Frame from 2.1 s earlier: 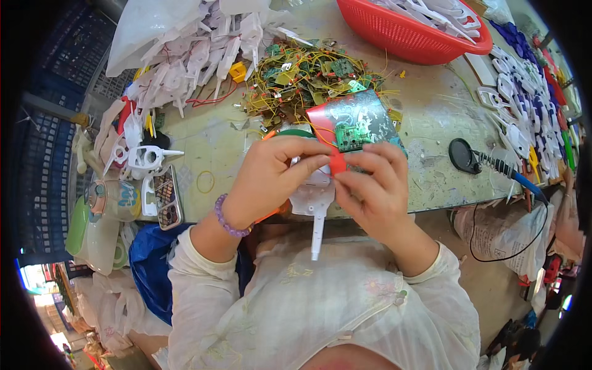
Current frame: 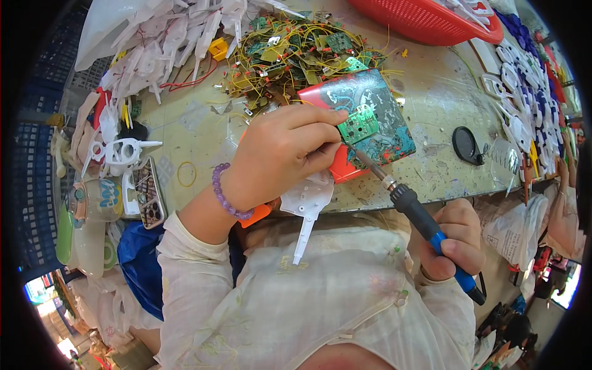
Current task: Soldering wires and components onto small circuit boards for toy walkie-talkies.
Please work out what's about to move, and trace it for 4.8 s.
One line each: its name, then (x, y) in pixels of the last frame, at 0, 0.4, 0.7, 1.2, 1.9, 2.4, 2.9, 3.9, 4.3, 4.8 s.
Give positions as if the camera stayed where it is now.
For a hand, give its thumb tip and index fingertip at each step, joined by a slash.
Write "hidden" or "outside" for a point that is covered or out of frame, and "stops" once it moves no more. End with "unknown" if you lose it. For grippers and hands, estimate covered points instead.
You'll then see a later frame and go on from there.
blue and black soldering iron: (414, 211) (412, 206) (422, 202) (453, 197) (520, 224) (511, 226) (502, 220) (498, 219) (496, 221) (489, 225)
right hand: (437, 285)/(450, 245) (429, 281)/(444, 241) (456, 260)/(458, 226) (489, 254)/(489, 224) (527, 271)/(520, 250) (519, 265)/(513, 248) (515, 255)/(507, 241) (514, 256)/(507, 242) (512, 257)/(506, 242) (510, 259)/(503, 242)

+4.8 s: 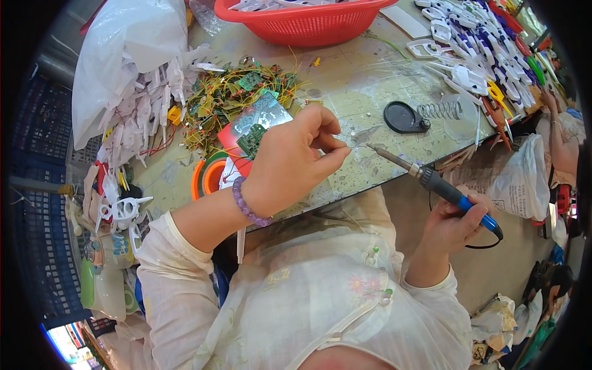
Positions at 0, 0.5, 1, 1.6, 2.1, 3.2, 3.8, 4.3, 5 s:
blue and black soldering iron: (438, 185) (440, 184) (439, 181) (453, 162) (392, 160) (348, 161) (338, 175) (341, 181) (337, 184)
short piece of solder wire: (356, 147) (358, 147) (359, 144) (361, 131) hidden hidden hidden hidden hidden
left hand: (341, 152)/(330, 131) (345, 152)/(331, 138) (347, 151)/(334, 138) (347, 166)/(348, 157) (223, 145)/(233, 133) (256, 143)/(243, 141) stops
right hand: (484, 212)/(471, 197) (485, 209)/(470, 196) (486, 205)/(470, 195) (490, 175)/(473, 169) (450, 168)/(432, 159) (393, 168)/(387, 157) (378, 195)/(379, 172) (377, 215)/(380, 188) (373, 223)/(376, 195)

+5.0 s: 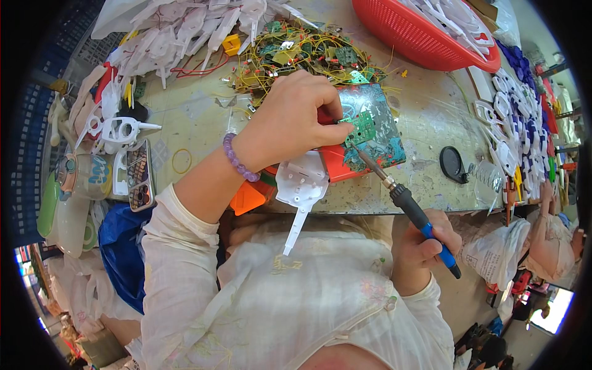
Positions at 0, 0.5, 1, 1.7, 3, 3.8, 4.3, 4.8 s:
blue and black soldering iron: (408, 205) (456, 196) (395, 87) (377, 86) (473, 173) (444, 177) (458, 182) (441, 197)
small green circuit board with yellow wires: (359, 129) (359, 129) (354, 130) (346, 129) (347, 132) stops
left hand: (341, 127)/(327, 117) (327, 123)/(319, 113) (312, 156)/(319, 148) (320, 147)/(331, 138) (316, 147)/(326, 141) (317, 149)/(326, 143) stops
right hand: (431, 253)/(435, 229) (480, 233)/(468, 217) (370, 136)/(379, 120) (355, 139)/(363, 114) (456, 251)/(452, 222) (424, 240)/(428, 217) (442, 256)/(440, 227) (410, 254)/(424, 228)

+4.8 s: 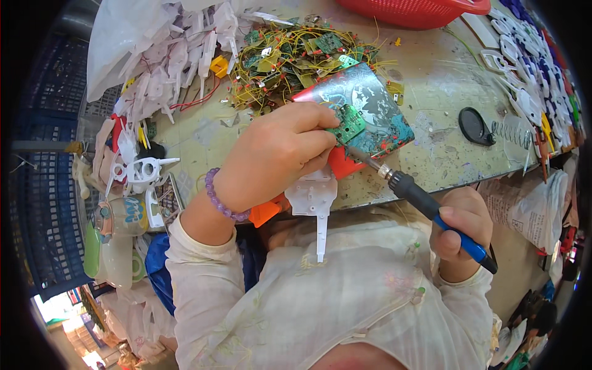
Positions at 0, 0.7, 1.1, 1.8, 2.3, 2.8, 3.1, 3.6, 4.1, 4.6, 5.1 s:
blue and black soldering iron: (414, 195) (410, 198) (409, 199) (480, 176) (564, 178) (522, 143) stops
small green circuit board with yellow wires: (347, 124) (347, 124) (348, 124) (349, 124) (345, 124) (351, 122) (342, 128) (273, 167) (258, 174) (261, 153) hidden
red box with worn teal top: (357, 118) (357, 118) (357, 118) (357, 118) (357, 118) (357, 118) (357, 118) (343, 120) stops
left hand: (320, 152)/(327, 143) (320, 153)/(328, 143) (320, 153)/(328, 143) (324, 153)/(331, 142) (323, 149)/(327, 140) (346, 135)/(346, 107) (345, 143)/(340, 108) (281, 190)/(260, 154) (263, 197)/(238, 168) (265, 168)/(253, 137) (281, 172)/(275, 165)
right hand: (433, 242)/(444, 211) (432, 247)/(446, 214) (429, 244)/(442, 212) (511, 226)/(508, 193) unknown

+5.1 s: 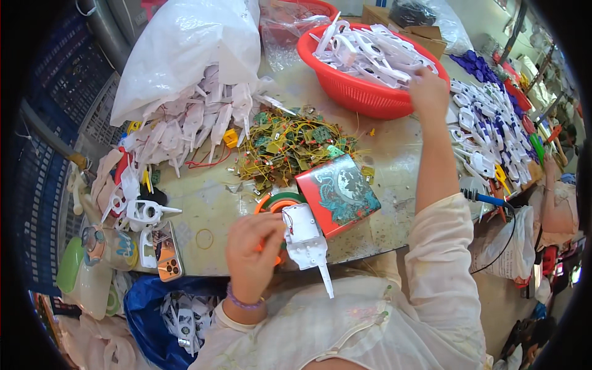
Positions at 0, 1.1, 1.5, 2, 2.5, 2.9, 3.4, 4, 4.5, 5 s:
small green circuit board with yellow wires: hidden (283, 227) (283, 240) (285, 247) (278, 258) (240, 271) (275, 247) (274, 240) (273, 235) hidden
white walkie-talkie back shell with battery compartment: (304, 240) (304, 240) (304, 240) (304, 240) (290, 267) (274, 256) (286, 223) (288, 199) stops
white walkie-talkie front shell with speaker: hidden (337, 124) (318, 134) (341, 187) (332, 192) (332, 192) (332, 192) (335, 213) (352, 185) (374, 183)
left hand: (283, 231)/(279, 226) (279, 205)/(274, 198) (292, 214)/(291, 206) (281, 228)/(281, 222) (270, 256)/(269, 248) (239, 265)/(234, 258) (275, 233)/(273, 224) (310, 221)/(312, 212) (263, 213)/(260, 201) (261, 221)/(260, 211)
right hand: (417, 82)/(416, 71) (394, 138)/(386, 146) (377, 138)/(370, 146) (372, 132)/(374, 140) (319, 275)/(312, 261) (282, 235)/(275, 229) (285, 194)/(287, 183) (347, 259)/(345, 243) (379, 210)/(374, 192) (372, 168)/(376, 153)

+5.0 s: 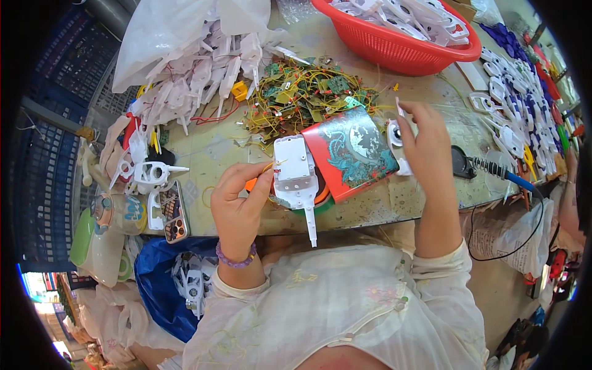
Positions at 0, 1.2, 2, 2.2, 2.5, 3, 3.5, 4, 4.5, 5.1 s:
blue and black soldering iron: (495, 170) (495, 170) (495, 170) (495, 170) (496, 166) (506, 198) (421, 177) (420, 177) (418, 177) (414, 180)
white walkie-talkie front shell with speaker: (399, 141) (342, 154) (344, 153) (347, 152) (347, 152) (346, 152) stops
left hand: (268, 175)/(267, 164) (309, 179)/(311, 170) (344, 182)/(344, 176) (343, 183)/(343, 179) (344, 184)/(344, 182) (347, 180)/(342, 180) (348, 179)/(343, 183) stops
right hand: (397, 124)/(402, 108) (344, 184)/(344, 168) (506, 194)/(513, 194) (522, 184)/(527, 181) (526, 171)/(520, 165) (551, 256)/(547, 238) (481, 240)/(478, 206) unknown

